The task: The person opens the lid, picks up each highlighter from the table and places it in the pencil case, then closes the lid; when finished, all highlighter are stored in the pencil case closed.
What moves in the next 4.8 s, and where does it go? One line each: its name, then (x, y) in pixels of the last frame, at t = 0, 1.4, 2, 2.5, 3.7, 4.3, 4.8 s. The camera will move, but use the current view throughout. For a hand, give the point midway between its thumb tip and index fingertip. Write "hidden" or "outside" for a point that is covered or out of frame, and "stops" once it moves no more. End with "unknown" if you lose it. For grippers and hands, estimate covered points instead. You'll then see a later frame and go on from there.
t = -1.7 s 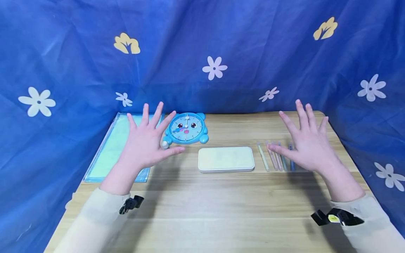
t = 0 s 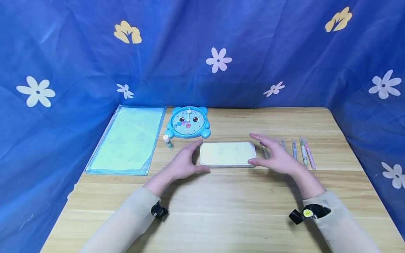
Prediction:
right hand: (239, 148) (223, 154) (223, 151) (237, 141) (243, 123) stops

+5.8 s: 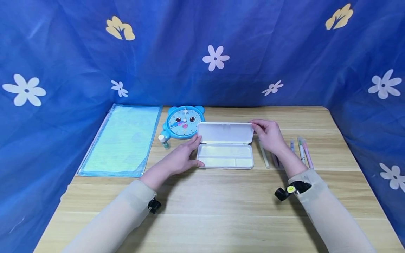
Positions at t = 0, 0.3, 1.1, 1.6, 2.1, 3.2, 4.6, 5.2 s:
pale yellow highlighter: (264, 155) (264, 155) (264, 155) (264, 155) (263, 154) (269, 136) (220, 143) (215, 153)
right hand: (240, 124) (242, 123) (255, 134) (254, 146) (251, 151) (258, 134) (215, 145) (209, 154)

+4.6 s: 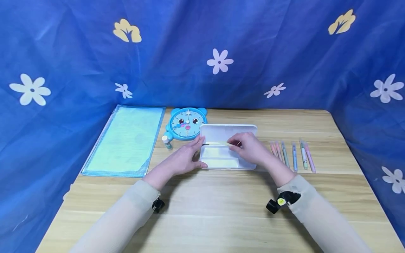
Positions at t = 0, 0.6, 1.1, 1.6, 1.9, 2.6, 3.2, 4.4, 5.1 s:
pale yellow highlighter: (223, 145) (218, 154) (221, 155) stops
orange highlighter: (276, 153) (276, 153) (276, 153) (276, 153) (276, 153) (276, 153) (280, 156) (275, 145) (257, 136)
right hand: (218, 146) (212, 155) (214, 152) (226, 147) (239, 142) (262, 141) (264, 152) (261, 145) (242, 135)

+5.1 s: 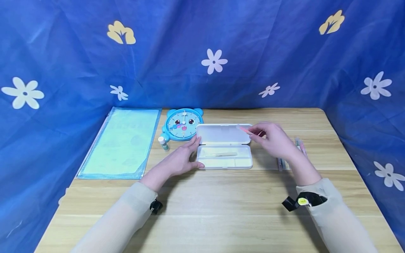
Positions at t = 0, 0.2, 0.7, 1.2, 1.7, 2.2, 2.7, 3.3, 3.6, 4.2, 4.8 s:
orange highlighter: (252, 134) (242, 135) (220, 145) (215, 151) (216, 151) (217, 151) (220, 152) stops
pink highlighter: (280, 163) (280, 163) (280, 163) (280, 163) (280, 163) (280, 163) (280, 163) (280, 163) (280, 163) (281, 154) (274, 151)
right hand: (238, 134) (228, 136) (210, 147) (208, 152) (208, 153) (209, 151) (221, 142) (253, 135) (264, 141) (267, 153) (263, 152)

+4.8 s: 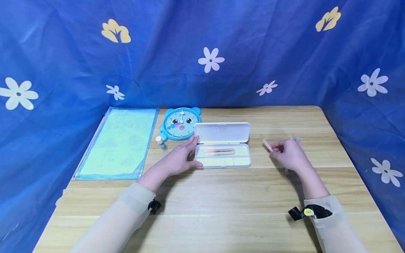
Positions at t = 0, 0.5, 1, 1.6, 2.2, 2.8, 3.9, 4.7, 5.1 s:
pink highlighter: (271, 149) (269, 142) (247, 137) (215, 145) (211, 149) (212, 150) (217, 148) stops
right hand: (260, 151) (256, 141) (232, 138) (206, 147) (204, 150) (205, 152) (246, 133) (273, 148) (273, 152)

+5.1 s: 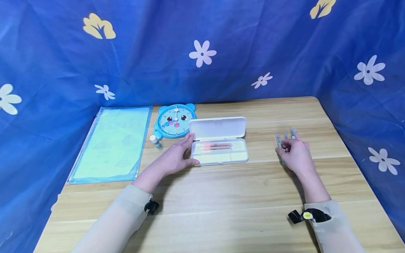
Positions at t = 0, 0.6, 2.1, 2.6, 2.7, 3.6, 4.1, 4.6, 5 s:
gray-green highlighter: (280, 150) (276, 143) (211, 140) (209, 143) (209, 143) (215, 142) stops
right hand: (270, 146) (266, 145) (204, 142) (201, 145) (202, 146) (207, 143) (230, 143) (259, 141) (276, 147)

